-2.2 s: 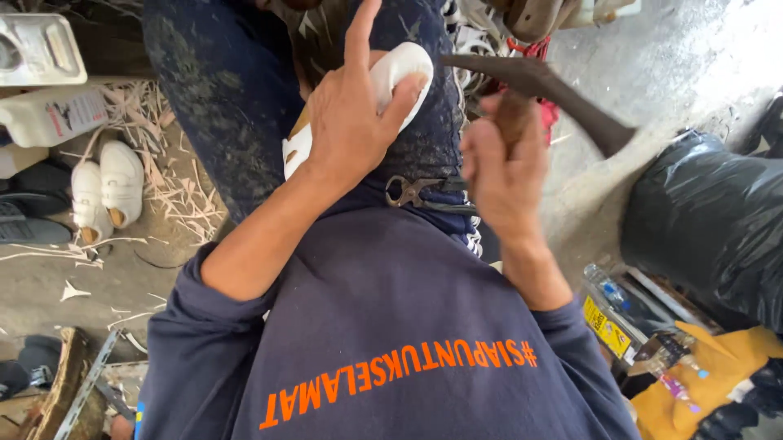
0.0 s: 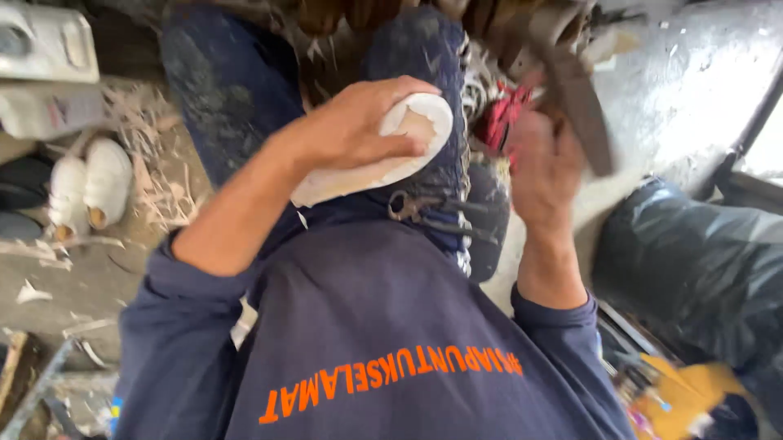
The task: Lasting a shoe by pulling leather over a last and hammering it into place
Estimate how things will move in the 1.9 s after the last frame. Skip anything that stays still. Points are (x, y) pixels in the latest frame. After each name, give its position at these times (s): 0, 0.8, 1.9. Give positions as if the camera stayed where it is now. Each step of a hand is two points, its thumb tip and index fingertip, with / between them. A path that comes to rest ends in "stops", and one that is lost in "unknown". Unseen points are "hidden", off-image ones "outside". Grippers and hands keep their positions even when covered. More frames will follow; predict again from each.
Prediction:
cobbler's hammer: (565, 92) (505, 162) (496, 112)
left hand: (424, 142)/(432, 90) (429, 173)/(409, 84) (432, 154)/(396, 80)
right hand: (523, 113)/(514, 108) (480, 160)/(491, 150) (484, 131)/(485, 124)

